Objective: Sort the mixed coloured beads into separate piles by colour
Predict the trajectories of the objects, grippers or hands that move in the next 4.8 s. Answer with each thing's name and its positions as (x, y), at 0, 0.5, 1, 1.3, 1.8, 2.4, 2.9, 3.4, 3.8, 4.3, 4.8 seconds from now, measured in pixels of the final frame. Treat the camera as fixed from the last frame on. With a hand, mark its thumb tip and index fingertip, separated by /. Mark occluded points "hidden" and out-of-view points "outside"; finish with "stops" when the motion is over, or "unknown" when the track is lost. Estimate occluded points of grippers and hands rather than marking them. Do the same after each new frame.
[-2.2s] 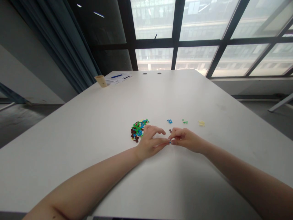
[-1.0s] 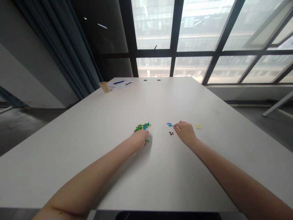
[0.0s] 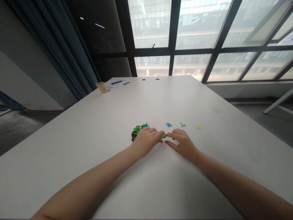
long green bead: (164, 137) (166, 138) (185, 128) (184, 127) (184, 127) hidden hidden hidden hidden hidden hidden
tiny pale pink bead: hidden hidden hidden hidden hidden (166, 138) (167, 141) (167, 141) (183, 124) (187, 133) (188, 134)
left hand: (164, 140)/(163, 136) (164, 142)/(162, 137) (145, 144)/(149, 143) (143, 144)/(148, 143) (143, 141)/(149, 140) (168, 142)/(165, 134) (169, 141)/(168, 141) (168, 140)/(168, 140) (169, 144)/(168, 147) (148, 141)/(150, 139) (145, 140)/(147, 139)
right hand: (166, 142)/(165, 137) (170, 138)/(168, 136) (187, 127)/(186, 127) (188, 127)/(187, 130) (191, 124)/(188, 125) (172, 139)/(167, 139) (171, 141)/(167, 140) (170, 142)/(167, 141) (185, 126)/(183, 126) (189, 132)/(188, 133) (192, 131)/(190, 133)

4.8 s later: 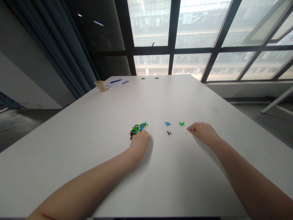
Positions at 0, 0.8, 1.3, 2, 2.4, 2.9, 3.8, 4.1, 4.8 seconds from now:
small green bead: hidden (156, 142) (163, 139) (165, 137) (166, 138) (186, 123) (184, 124) hidden hidden
left hand: (143, 138)/(145, 138) (152, 141)/(155, 144) (163, 143)/(162, 141) (168, 140)/(164, 138) (169, 140)/(165, 138) (164, 145)/(161, 146) (146, 134)/(148, 134) (156, 134)/(158, 134) (170, 133)/(168, 132)
right hand: (191, 129)/(188, 132) (185, 128)/(182, 129) (167, 142)/(164, 140) (168, 139)/(166, 137) (169, 138)/(167, 139) (189, 122)/(188, 124) (189, 122)/(187, 124) (187, 123)/(185, 125) (173, 133)/(170, 130)

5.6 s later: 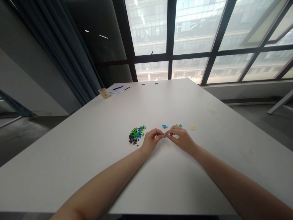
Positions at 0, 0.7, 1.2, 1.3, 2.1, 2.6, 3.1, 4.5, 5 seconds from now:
small green bead: (165, 136) (182, 126) hidden hidden hidden hidden hidden hidden hidden
small dark brown bead: hidden hidden hidden hidden (160, 136) (161, 137) (163, 138) (169, 136) (169, 138)
left hand: (164, 135)/(163, 136) (142, 139)/(147, 139) (137, 147)/(139, 144) (137, 147)/(139, 144) (160, 137)/(159, 134) (161, 138)/(161, 134) (163, 138)/(164, 135) (137, 142)/(139, 143) (146, 150)/(147, 151)
right hand: (166, 135)/(164, 136) (185, 126)/(184, 127) (185, 125)/(183, 126) (184, 125)/(183, 126) (172, 131)/(171, 133) (168, 137)/(164, 135) (166, 139)/(163, 138) (172, 134)/(170, 135) (174, 153)/(171, 151)

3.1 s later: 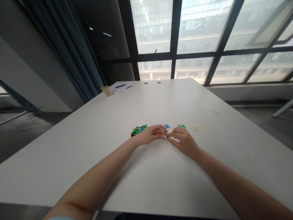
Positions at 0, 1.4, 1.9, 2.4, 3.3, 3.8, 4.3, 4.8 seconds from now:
small dark brown bead: (166, 137) (171, 136) (171, 138) (171, 138) (171, 138) hidden hidden hidden
small dark brown bead: hidden hidden hidden (164, 171) (167, 173) (169, 136) hidden hidden
left hand: (165, 137)/(167, 134) (139, 140)/(141, 141) (148, 148)/(149, 150) (164, 173)/(162, 168) (164, 173)/(164, 172) (157, 165)/(156, 161) (130, 147)/(135, 144) (135, 140)/(137, 141)
right hand: (168, 138)/(166, 137) (174, 134)/(172, 134) (176, 153)/(173, 150) (168, 178)/(165, 172) (171, 177)/(166, 173) (173, 136)/(172, 135) (177, 156)/(176, 157) (183, 188)/(181, 190)

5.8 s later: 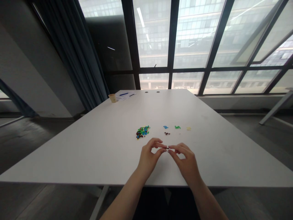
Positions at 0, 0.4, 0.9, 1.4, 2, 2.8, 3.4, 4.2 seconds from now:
long dark brown bead: (167, 149) (166, 145) (168, 133) (167, 132) hidden hidden hidden hidden
bright green bead: hidden hidden hidden hidden hidden hidden (163, 131) (178, 125)
left hand: (166, 149)/(162, 143) (162, 148)/(160, 141) (144, 139)/(143, 135) (144, 135)/(145, 133) (148, 132)/(149, 133) (156, 130)/(157, 130) (163, 131)/(163, 131) (150, 128)/(151, 126)
right hand: (170, 150)/(168, 148) (169, 146)/(167, 145) (170, 132)/(169, 132) (173, 134)/(171, 133) (169, 132)/(168, 132) (169, 130)/(168, 131) (167, 134)/(165, 129) (179, 126)/(179, 125)

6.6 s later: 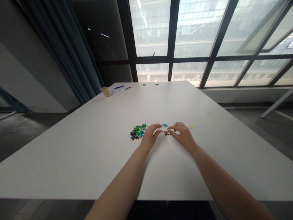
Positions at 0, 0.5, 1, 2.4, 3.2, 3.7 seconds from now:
pale yellow bead: (167, 129) (193, 127) (192, 126) hidden hidden hidden
small green bead: hidden hidden hidden (169, 129) (182, 127) (182, 126)
left hand: (160, 130)/(161, 127) (145, 131)/(146, 129) (144, 128)/(146, 128) (162, 129)/(161, 128) (144, 130)/(144, 130) (145, 130)/(145, 130)
right hand: (170, 129)/(168, 129) (194, 127)/(194, 127) (197, 120)/(196, 119) (172, 128)/(170, 128) (190, 123)/(188, 122) (185, 127)/(182, 126)

